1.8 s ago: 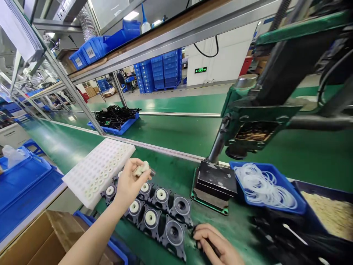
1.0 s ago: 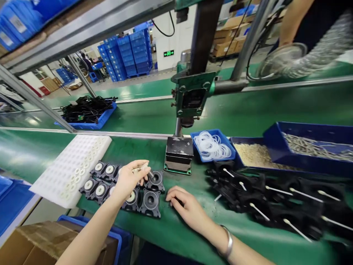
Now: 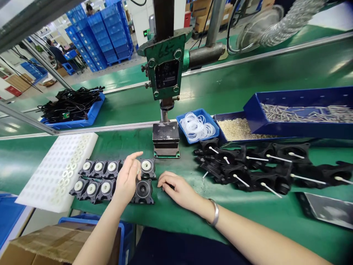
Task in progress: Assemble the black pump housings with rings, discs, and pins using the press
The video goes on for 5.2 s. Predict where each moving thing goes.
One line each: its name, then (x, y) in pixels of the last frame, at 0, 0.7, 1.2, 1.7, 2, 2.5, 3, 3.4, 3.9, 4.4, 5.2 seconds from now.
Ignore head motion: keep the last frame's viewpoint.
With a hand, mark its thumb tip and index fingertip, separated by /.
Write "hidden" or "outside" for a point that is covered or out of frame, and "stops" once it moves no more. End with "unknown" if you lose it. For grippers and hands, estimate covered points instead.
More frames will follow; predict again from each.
black pump housing base: (143, 191) (143, 191) (140, 192) (138, 185) (141, 187) (180, 198) (180, 194) (181, 197) (176, 198) (175, 199) (178, 205)
white round disc: hidden (135, 193) (135, 193) (135, 193) (140, 188) (159, 191) (180, 194) (178, 194) hidden hidden hidden
black pump cover with white pin: hidden hidden hidden hidden (211, 167) (244, 165) (200, 174) (181, 184) (184, 192) stops
left hand: (139, 164)/(142, 156) (100, 194)/(93, 176) (106, 187)/(106, 171) (132, 198)/(135, 183) (144, 194)/(148, 185) (180, 203)/(187, 191) (186, 206)/(172, 171) (188, 210)/(169, 171) (189, 212)/(170, 171) (190, 214)/(169, 172) (190, 216)/(179, 184)
right hand: (163, 184)/(159, 190) (161, 195)/(156, 177) (138, 202)/(134, 178) (203, 157)/(208, 154) (208, 161)/(212, 161) (252, 147)/(231, 149) (208, 169)/(197, 165) (181, 184)/(177, 177) (179, 196)/(176, 190) (183, 197)/(178, 190) (180, 197)/(179, 188)

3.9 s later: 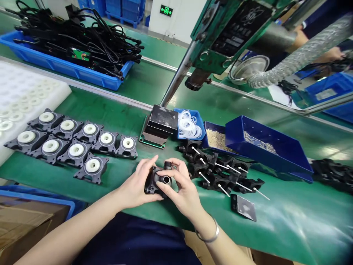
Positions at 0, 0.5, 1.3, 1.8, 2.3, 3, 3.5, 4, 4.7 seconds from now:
black pump housing base: (155, 184) (153, 184) (155, 191) (163, 184) (168, 111) (174, 110) (177, 145) (180, 174) (179, 180)
black pump cover with white pin: (164, 180) (163, 181) (163, 183) (167, 172) (173, 100) (178, 100) (181, 137) (182, 169) (181, 173)
left hand: (161, 198)/(157, 156) (161, 199)/(156, 157) (162, 201)/(165, 170) (162, 188)/(168, 159) (173, 120)/(170, 93) (179, 118)/(175, 94) (179, 150)/(177, 125) (176, 174)/(177, 163) (171, 174)/(173, 150)
right hand: (159, 183)/(158, 176) (160, 184)/(158, 176) (159, 183)/(160, 175) (203, 155)/(216, 125) unknown

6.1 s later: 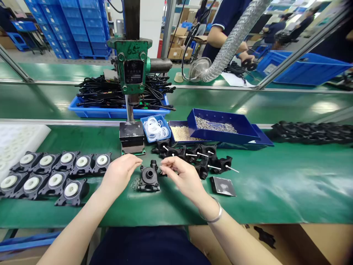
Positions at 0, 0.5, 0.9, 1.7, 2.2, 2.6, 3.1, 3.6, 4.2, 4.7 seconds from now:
small metal screw: (160, 166) (157, 182) (158, 185) stops
small metal screw: hidden hidden hidden hidden (160, 161) (140, 179) (141, 184) hidden hidden hidden
small metal screw: hidden hidden hidden hidden hidden hidden (210, 113) (158, 160) (155, 165) (152, 164)
left hand: (139, 164)/(142, 164) (144, 168)/(147, 165) (138, 167)/(143, 161) (134, 165)/(140, 158) (157, 163)/(158, 165) (138, 176)/(138, 176) (140, 186)/(142, 185) (141, 187)/(143, 178) (140, 187)/(142, 185) (140, 187)/(143, 184)
right hand: (162, 168)/(161, 166) (160, 181)/(157, 177) (168, 179)/(165, 171) (205, 119)/(207, 122) (160, 169)/(153, 172) (200, 123)/(201, 124) (209, 111)/(211, 111) (160, 160)/(161, 158) (161, 168)/(154, 168) (159, 168)/(150, 166)

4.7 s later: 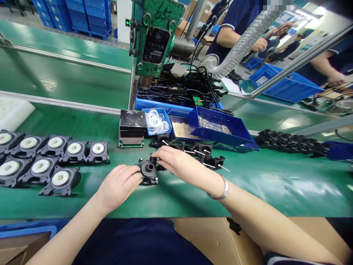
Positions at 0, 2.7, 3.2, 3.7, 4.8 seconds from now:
black pump housing base: (148, 175) (318, 155) stops
black pump cover with white pin: (149, 168) (339, 150) stops
right hand: (160, 161)/(151, 159) (292, 153)/(304, 154) (275, 138)/(273, 135) (256, 126)/(249, 128) (179, 169)/(162, 175)

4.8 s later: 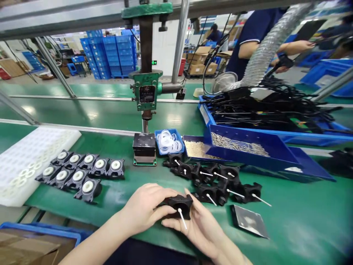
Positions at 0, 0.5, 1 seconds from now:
black pump housing base: (116, 168) (137, 179) (152, 189)
white round disc: (116, 165) (136, 174) (152, 185)
black pump cover with white pin: (178, 207) (175, 179) (156, 173)
left hand: (177, 211)/(182, 197) (137, 184)/(144, 165) (155, 202)/(148, 167)
right hand: (185, 189)/(168, 194) (184, 172)/(174, 172) (155, 170)/(152, 167)

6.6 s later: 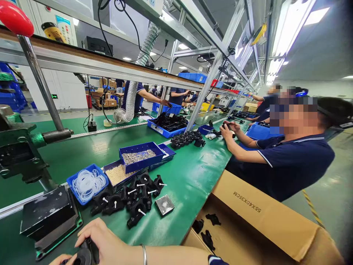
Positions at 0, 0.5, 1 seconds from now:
black pump cover with white pin: hidden (85, 255) outside

